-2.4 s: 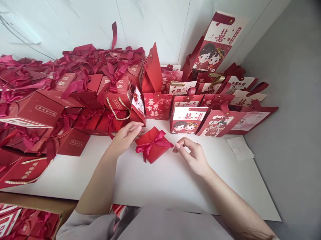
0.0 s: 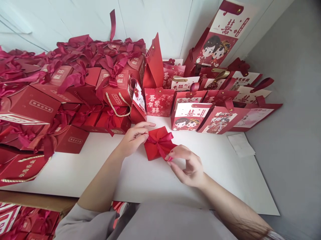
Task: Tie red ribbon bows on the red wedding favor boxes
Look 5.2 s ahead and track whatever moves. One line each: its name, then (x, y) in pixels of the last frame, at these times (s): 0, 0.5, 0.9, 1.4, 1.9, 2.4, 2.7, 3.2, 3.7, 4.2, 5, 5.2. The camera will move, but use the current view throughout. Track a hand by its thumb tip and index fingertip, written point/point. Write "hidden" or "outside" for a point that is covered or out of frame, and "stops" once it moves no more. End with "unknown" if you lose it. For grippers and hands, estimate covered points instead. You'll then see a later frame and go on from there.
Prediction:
left hand: (147, 134)/(141, 144) (153, 133)/(147, 143) (160, 146)/(144, 144) (160, 146)/(146, 145) (158, 143)/(148, 146) (151, 131)/(154, 141) (152, 132)/(151, 144) (152, 129)/(156, 137) (152, 129)/(154, 140) (152, 130)/(155, 140) (152, 133)/(151, 144) (154, 137)/(150, 145)
right hand: (170, 164)/(169, 159) (168, 151)/(178, 156) (169, 149)/(178, 159) (168, 147)/(174, 155) (171, 146)/(176, 155) (174, 158)/(163, 152) (175, 152)/(166, 148) (175, 150)/(172, 152) (172, 150)/(166, 149) (175, 150)/(169, 150) (178, 151)/(178, 150) (178, 147)/(178, 143)

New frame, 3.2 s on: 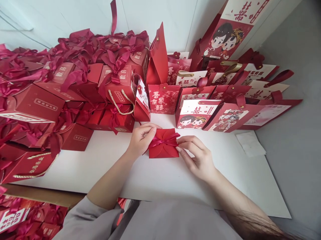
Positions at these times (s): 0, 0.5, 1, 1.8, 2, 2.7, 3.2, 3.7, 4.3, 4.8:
left hand: (156, 127)/(160, 136) (156, 127)/(159, 138) (157, 128)/(159, 138) (156, 131)/(155, 142) (158, 135)/(154, 144) (158, 135)/(153, 144) (157, 136)/(152, 144) (159, 135)/(152, 145) (156, 126)/(157, 139) (157, 126)/(158, 139)
right hand: (181, 149)/(177, 151) (177, 149)/(171, 148) (180, 148)/(174, 149) (184, 150)/(183, 149) (184, 146)/(184, 142) (173, 152)/(167, 146) (187, 135)/(186, 145) (184, 152)/(181, 150) (178, 150)/(181, 157) (178, 151)/(186, 162)

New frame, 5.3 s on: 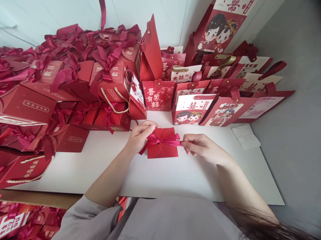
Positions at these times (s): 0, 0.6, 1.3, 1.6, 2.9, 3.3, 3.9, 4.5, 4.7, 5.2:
small red favor box with ribbon bow: (162, 142) (164, 142) (163, 143) (163, 143) (169, 138) (169, 139) (169, 138) (172, 140) stops
left hand: (154, 125)/(151, 141) (156, 132)/(151, 141) (160, 135)/(154, 141) (162, 156)/(160, 131) (155, 127)/(149, 138) (151, 121)/(150, 139) (156, 131)/(148, 138) (159, 136)/(150, 143) (161, 137)/(152, 146) (162, 143)/(153, 148)
right hand: (181, 142)/(189, 152) (179, 146)/(178, 141) (177, 142)/(174, 137) (177, 141)/(171, 129) (187, 134)/(186, 146) (184, 141)/(182, 143) (181, 146)/(183, 146) (188, 130)/(185, 139) (182, 137)/(182, 142) (182, 134)/(187, 145)

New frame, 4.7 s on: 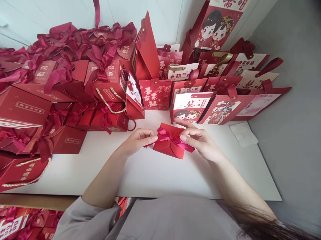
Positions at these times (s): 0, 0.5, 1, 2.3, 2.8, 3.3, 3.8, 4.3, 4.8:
small red favor box with ribbon bow: (170, 140) (171, 141) (173, 141) (177, 140) (176, 140) stops
left hand: (159, 137)/(150, 146) (160, 143)/(151, 148) (159, 143)/(148, 147) (160, 144)/(154, 153) (170, 140)/(168, 132) (164, 137)/(160, 140) (160, 133)/(158, 142) (166, 136)/(160, 141) (157, 129)/(160, 141)
right hand: (180, 136)/(180, 142) (180, 133)/(185, 144) (180, 134)/(187, 144) (193, 122)/(190, 128) (193, 128)/(195, 139) (192, 135)/(190, 136) (189, 134)/(197, 142) (190, 131)/(194, 138) (158, 168)/(157, 160)

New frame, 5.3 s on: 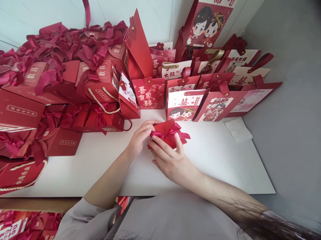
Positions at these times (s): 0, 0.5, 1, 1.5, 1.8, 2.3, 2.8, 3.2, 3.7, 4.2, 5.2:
small red favor box with ribbon bow: (168, 135) (164, 138) (164, 140) (164, 141) (165, 142) (165, 151) (165, 145) (164, 145) (164, 143) (165, 143) (162, 137)
left hand: (151, 128)/(153, 139) (156, 132)/(153, 138) (164, 139)/(152, 137) (158, 139)/(154, 139) (159, 139)/(154, 145) (160, 143)/(150, 151) (156, 140)/(148, 148) (155, 140)/(146, 148) (165, 139)/(160, 130) (168, 143)/(163, 129) (158, 134)/(159, 135)
right hand: (155, 160)/(150, 152) (169, 162)/(162, 162) (183, 139)/(181, 140) (184, 135)/(183, 141) (173, 141)/(176, 143) (173, 144)/(181, 155) (175, 139)/(181, 151) (175, 139)/(181, 150) (178, 132)/(178, 147) (177, 119)/(176, 136) (175, 145)/(183, 154)

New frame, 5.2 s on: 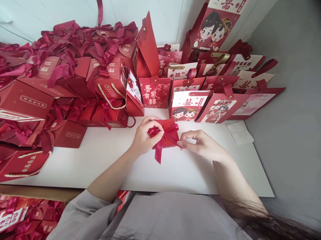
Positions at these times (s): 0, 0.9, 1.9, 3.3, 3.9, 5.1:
small red favor box with ribbon bow: (165, 134) (163, 133) (165, 130) (161, 115) (160, 121) (158, 119)
left hand: (161, 131)/(161, 132) (153, 154)/(154, 113) (155, 152)/(153, 113) (149, 122)/(147, 111) (140, 117)/(148, 112) (155, 140)/(157, 119)
right hand: (177, 142)/(184, 151) (181, 148)/(172, 131) (174, 150)/(182, 110) (173, 132)/(173, 112) (171, 139)/(173, 116) (175, 142)/(181, 117)

